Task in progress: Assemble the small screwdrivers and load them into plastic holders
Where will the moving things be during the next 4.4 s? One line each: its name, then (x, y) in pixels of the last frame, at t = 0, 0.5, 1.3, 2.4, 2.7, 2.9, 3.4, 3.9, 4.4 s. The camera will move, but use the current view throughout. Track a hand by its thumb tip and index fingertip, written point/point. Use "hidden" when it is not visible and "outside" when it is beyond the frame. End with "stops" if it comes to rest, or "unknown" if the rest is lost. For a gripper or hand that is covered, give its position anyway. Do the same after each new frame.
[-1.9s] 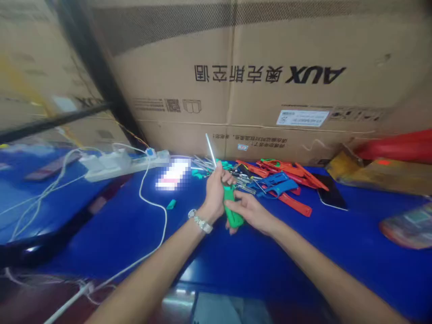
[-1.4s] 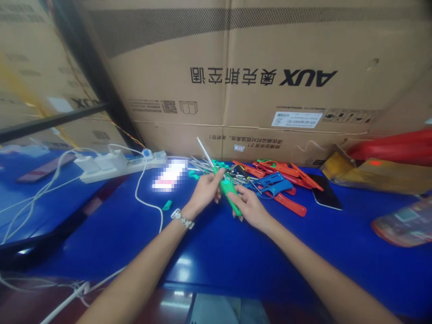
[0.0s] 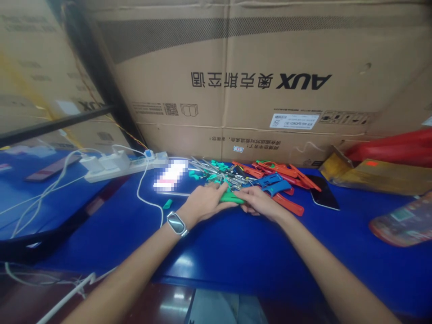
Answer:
green plastic handle with long metal tube: (226, 195) (223, 199) (223, 200) (210, 201) stops
black and yellow screwdriver: (238, 171) (238, 171) (238, 171) (233, 155) (236, 167) (235, 169) (251, 165) stops
left hand: (237, 204)/(225, 194) (235, 206)/(232, 200) (232, 207)/(227, 200) (208, 175)/(210, 172) (215, 182)/(217, 183) (216, 183)/(217, 185) (220, 186)/(220, 182) (221, 184)/(219, 189) (222, 181)/(219, 185)
right hand: (231, 194)/(240, 201) (227, 196)/(236, 203) (247, 182)/(248, 186) (220, 158)/(227, 158) (226, 169)/(231, 170) (224, 173)/(229, 173) (239, 164)/(243, 165) stops

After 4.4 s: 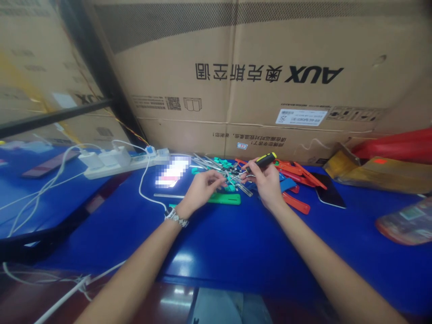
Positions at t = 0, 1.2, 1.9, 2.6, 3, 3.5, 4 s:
green plastic handle with long metal tube: (216, 198) (216, 198) (216, 198) (216, 198) (216, 198) (231, 192) (228, 196)
black and yellow screwdriver: (261, 163) (265, 164) (266, 162) (265, 163) (266, 161) (260, 160) (250, 165)
left hand: (228, 179)/(225, 182) (231, 176)/(224, 184) (230, 176)/(225, 185) (231, 176)/(224, 187) (234, 185)/(231, 187) (246, 200)/(243, 187) (239, 204)/(239, 195)
right hand: (248, 161)/(253, 163) (252, 163)/(255, 164) (253, 162)/(256, 163) (253, 162)/(256, 163) (252, 160)/(256, 162) (247, 166)/(255, 166) (238, 173)/(248, 173)

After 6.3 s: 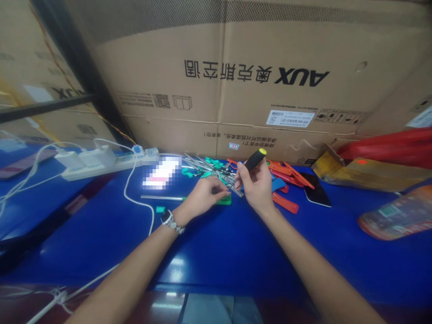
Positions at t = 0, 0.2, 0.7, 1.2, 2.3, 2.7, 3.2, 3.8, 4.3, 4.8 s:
black and yellow screwdriver: (252, 161) (249, 162) (241, 167) (238, 167) (236, 166) (227, 164) (233, 165) (234, 165) (232, 164) (234, 168)
left hand: (231, 194)/(228, 195) (234, 201)/(230, 193) (228, 205)/(228, 195) (228, 205)/(227, 195) (232, 188)/(227, 187) (231, 187)/(230, 188) (230, 188)/(234, 192) (229, 187)/(229, 190) (230, 189)/(229, 188) (231, 189)/(232, 191)
right hand: (238, 165)/(247, 167) (235, 168)/(244, 169) (227, 174)/(238, 174) (225, 175)/(234, 174) (224, 172)/(232, 172) (223, 179)/(230, 178) (230, 178)/(230, 182) (225, 183)/(229, 179) (228, 183)/(230, 186) (226, 184)/(229, 182)

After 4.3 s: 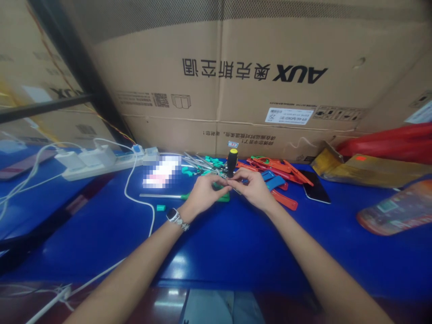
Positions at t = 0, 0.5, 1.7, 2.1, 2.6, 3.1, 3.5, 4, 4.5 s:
black and yellow screwdriver: (232, 162) (233, 166) (239, 167) (235, 166) (233, 167) (235, 167) (237, 166) (235, 164) (233, 166)
left hand: (229, 187)/(228, 186) (231, 187)/(232, 189) (232, 188)/(237, 193) (233, 186)/(231, 184) (232, 187)/(236, 190) (234, 186)/(235, 189) (227, 204)/(226, 189) (227, 203)/(227, 196) (226, 203)/(224, 198)
right hand: (228, 181)/(230, 184) (225, 182)/(229, 180) (231, 176)/(226, 171) (221, 173)/(236, 178) (226, 178)/(232, 178) (229, 177)/(226, 171) (225, 176)/(239, 179) (227, 175)/(223, 167) (218, 178)/(230, 174)

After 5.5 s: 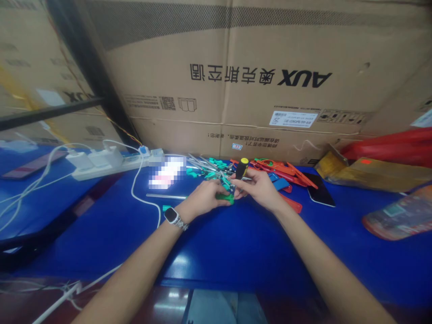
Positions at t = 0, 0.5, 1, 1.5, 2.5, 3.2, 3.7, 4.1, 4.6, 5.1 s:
green plastic handle with long metal tube: (220, 197) (220, 196) (219, 197) (230, 194) (231, 153) (225, 158) (228, 152) (226, 167) (210, 179) (215, 180)
black and yellow screwdriver: (240, 171) (234, 169) (250, 163) (243, 182) stops
left hand: (231, 204)/(229, 199) (230, 204)/(229, 199) (228, 208)/(227, 192) (232, 201)/(234, 192) (210, 154)/(217, 153) (209, 156)/(218, 155) (209, 150)/(214, 148) (207, 154)/(203, 152) (203, 151)/(212, 162) (230, 171)/(229, 184)
right hand: (231, 182)/(231, 180) (232, 182)/(229, 181) (241, 169)/(254, 177) (240, 181)/(246, 186) (241, 161)/(244, 156) (245, 162)/(242, 160) (249, 161)/(246, 158) (246, 187)/(245, 183) (218, 203)/(220, 201) (226, 160)/(230, 165)

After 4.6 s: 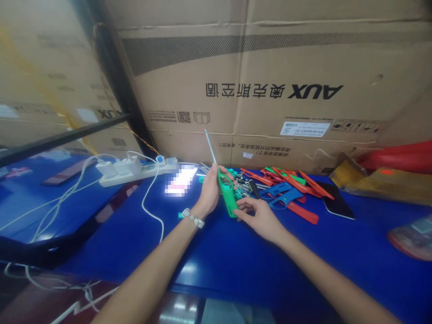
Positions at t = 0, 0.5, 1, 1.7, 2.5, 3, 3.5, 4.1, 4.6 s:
green plastic handle with long metal tube: (225, 188) (230, 190) (234, 191) (191, 173) (201, 176) (219, 185) (225, 188) stops
left hand: (218, 161)/(226, 171) (244, 181)/(242, 193) (247, 184)/(245, 193) (196, 173)/(196, 181) (204, 175)/(201, 186) (225, 186)/(219, 197) (230, 191)/(224, 200) stops
right hand: (231, 211)/(233, 209) (240, 170)/(243, 175) (241, 175)/(243, 178) (201, 179)/(202, 175) (211, 178)/(215, 179) (264, 169)/(258, 172) (265, 170)/(262, 170) (260, 172)/(264, 180) (261, 172)/(264, 181)

